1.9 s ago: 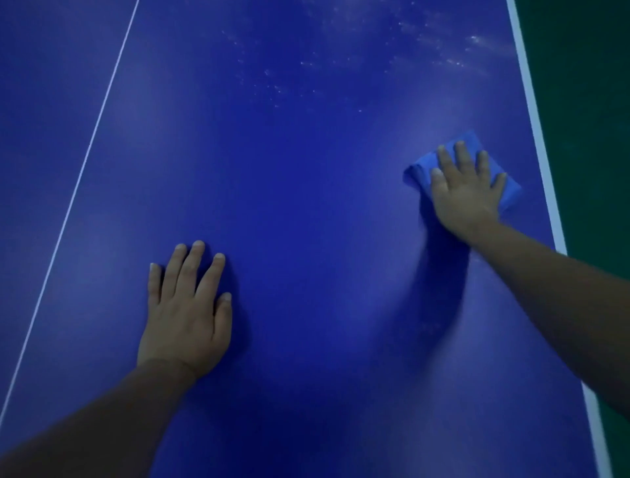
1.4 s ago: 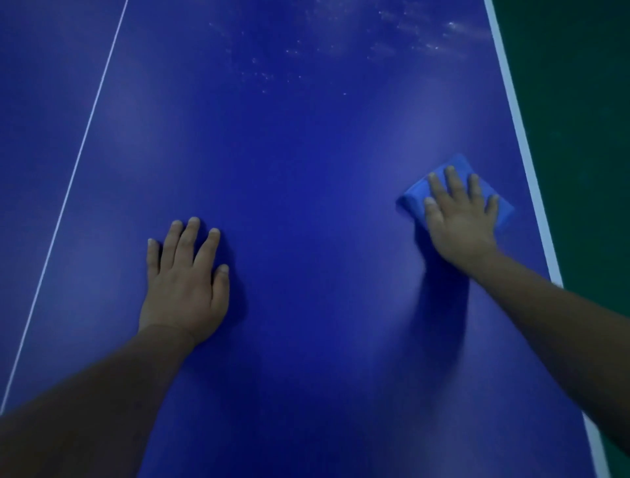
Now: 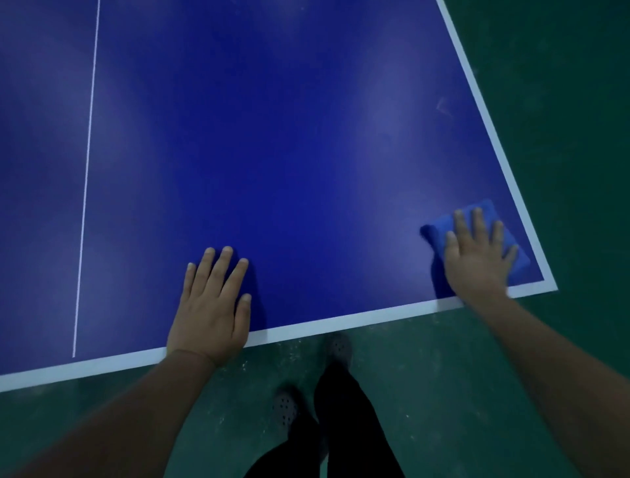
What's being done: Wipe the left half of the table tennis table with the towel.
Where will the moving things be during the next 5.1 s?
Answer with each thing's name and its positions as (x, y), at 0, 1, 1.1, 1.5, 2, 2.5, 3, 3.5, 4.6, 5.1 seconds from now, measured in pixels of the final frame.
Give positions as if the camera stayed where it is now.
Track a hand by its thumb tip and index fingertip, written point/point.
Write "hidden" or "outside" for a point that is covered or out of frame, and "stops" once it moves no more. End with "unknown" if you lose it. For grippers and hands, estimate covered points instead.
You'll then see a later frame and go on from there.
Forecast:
folded blue towel: (475, 244) (499, 242) (509, 238) (494, 176) (459, 157) (489, 192) (488, 195) (474, 202) (458, 161) (494, 231)
left hand: (244, 293)/(239, 260) (368, 281)/(343, 253) (401, 268)/(374, 241) (406, 265)/(378, 239) (404, 265)/(377, 242) (403, 266)/(376, 241) (403, 265)/(375, 241) (405, 261)/(370, 244) (434, 242)/(398, 232) (433, 243)/(397, 230)
right hand: (451, 234)/(459, 212) (474, 241)/(470, 215) (486, 239)/(482, 213) (476, 184)/(462, 163) (436, 164)/(425, 142) (472, 205)/(455, 183) (467, 202)/(454, 180) (459, 218)/(436, 201) (454, 181)/(426, 170) (493, 254)/(460, 244)

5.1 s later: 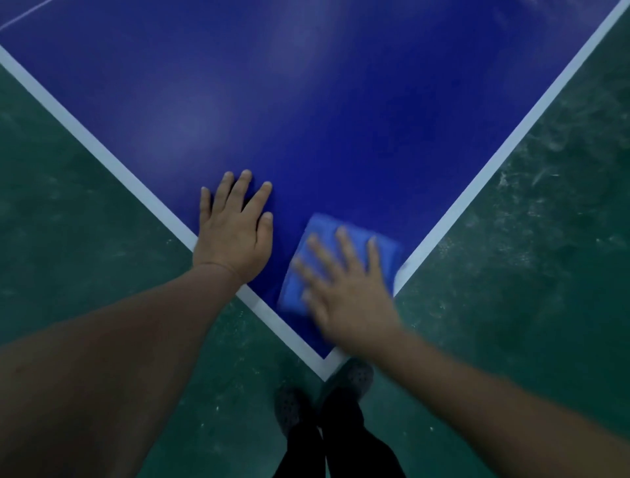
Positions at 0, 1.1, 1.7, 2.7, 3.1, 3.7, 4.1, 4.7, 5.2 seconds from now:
folded blue towel: (339, 274) (385, 233) (498, 116) (491, 50) (525, 64) (466, 46) outside outside outside
left hand: (265, 212)/(261, 181) (267, 213)/(262, 181) (305, 199)/(272, 172) (378, 153)/(346, 143) (382, 153)/(349, 140) (387, 118)/(354, 116) outside outside outside
right hand: (309, 285)/(301, 252) (360, 247)/(345, 216) (468, 105)/(473, 83) (463, 47)/(465, 28) (501, 72)/(488, 55) (452, 71)/(429, 58) outside outside outside

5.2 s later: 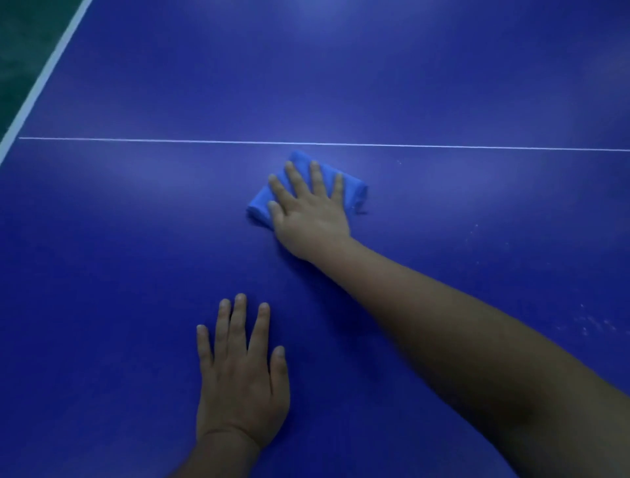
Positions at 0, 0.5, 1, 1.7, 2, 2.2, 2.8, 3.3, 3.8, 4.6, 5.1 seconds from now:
folded blue towel: (308, 195) (421, 176) (395, 186) (515, 202) (436, 295) (525, 206) (461, 346) outside outside outside outside
left hand: (277, 346)/(261, 308) (278, 347)/(258, 306) (279, 346)/(259, 307) (280, 345)/(259, 304) (280, 347)/(259, 304) (280, 346)/(258, 303) (282, 347)/(268, 302) (285, 360)/(260, 304) outside outside outside
right hand: (275, 201)/(276, 174) (392, 161)/(402, 141) (362, 188)/(367, 163) (481, 196)/(484, 169) (411, 317)/(391, 283) (493, 198)/(498, 172) (424, 364)/(410, 321) outside/(388, 473) outside outside outside

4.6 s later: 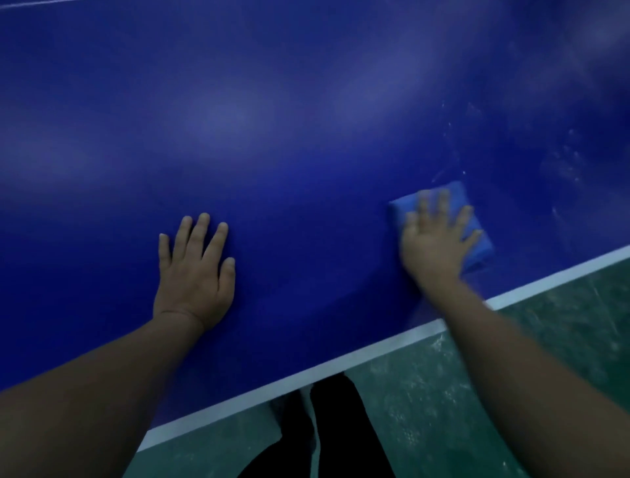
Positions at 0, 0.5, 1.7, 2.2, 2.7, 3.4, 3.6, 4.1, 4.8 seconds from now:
folded blue towel: (442, 230) (410, 263) (449, 273) (446, 267) (435, 156) (393, 50) (380, 33) outside outside
left hand: (228, 258)/(217, 224) (228, 259)/(217, 224) (231, 258)/(218, 224) (236, 258)/(221, 225) (330, 167)/(307, 146) (330, 98)/(304, 91) (327, 99)/(302, 93) (325, 105)/(302, 97) (325, 104)/(301, 98)
right hand: (412, 216)/(426, 192) (379, 251)/(392, 225) (419, 280)/(416, 249) (418, 279)/(413, 247) (417, 176)/(401, 154) (381, 66)/(362, 50) (362, 43)/(353, 27) (303, 3)/outside outside

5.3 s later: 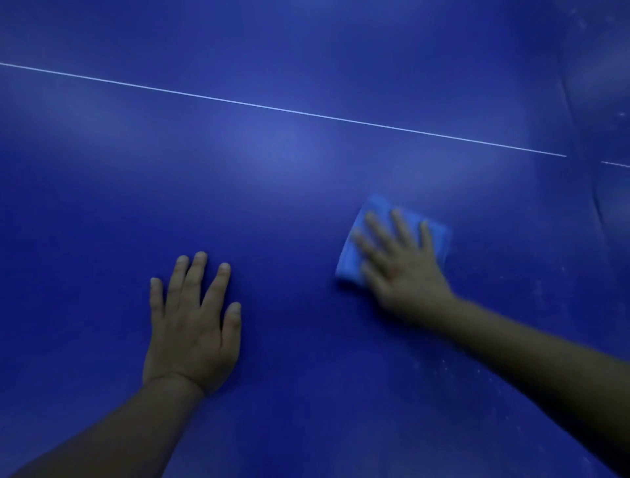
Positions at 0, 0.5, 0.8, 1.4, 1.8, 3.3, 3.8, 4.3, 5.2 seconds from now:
folded blue towel: (394, 249) (338, 342) (321, 280) (381, 423) outside outside outside outside outside
left hand: (234, 304)/(219, 269) (232, 312)/(217, 262) (180, 407)/(160, 353) (184, 411)/(181, 361) (184, 412)/(181, 361) outside outside outside outside
right hand: (363, 264)/(355, 233) (311, 369)/(291, 330) (288, 297)/(280, 258) (357, 452)/(326, 413) outside/(322, 473) outside outside outside outside

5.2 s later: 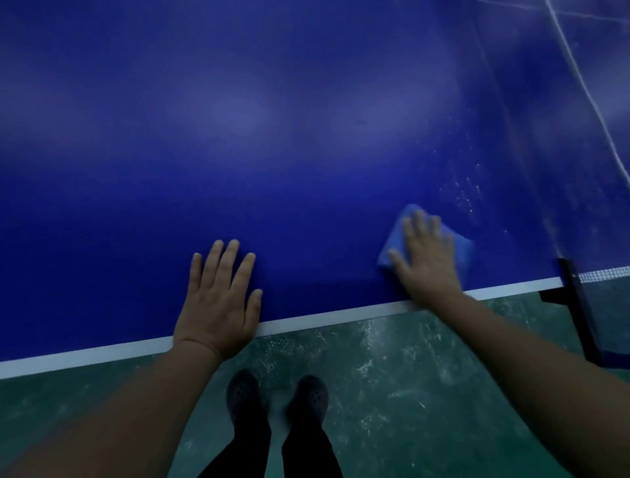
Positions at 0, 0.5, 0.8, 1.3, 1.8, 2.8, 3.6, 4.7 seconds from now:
folded blue towel: (425, 251) (407, 240) (408, 159) (396, 73) (379, 72) (421, 23) (410, 4) (415, 84)
left hand: (257, 290)/(245, 257) (282, 261)/(272, 233) (332, 148)/(317, 130) (335, 81)/(318, 63) (331, 82)/(317, 72) (330, 89)/(316, 77) stops
right hand: (391, 249)/(408, 217) (373, 252)/(373, 220) (378, 172)/(372, 148) (371, 76)/(370, 54) (355, 82)/(346, 63) (403, 5)/outside (390, 1)/outside (402, 106)/(383, 90)

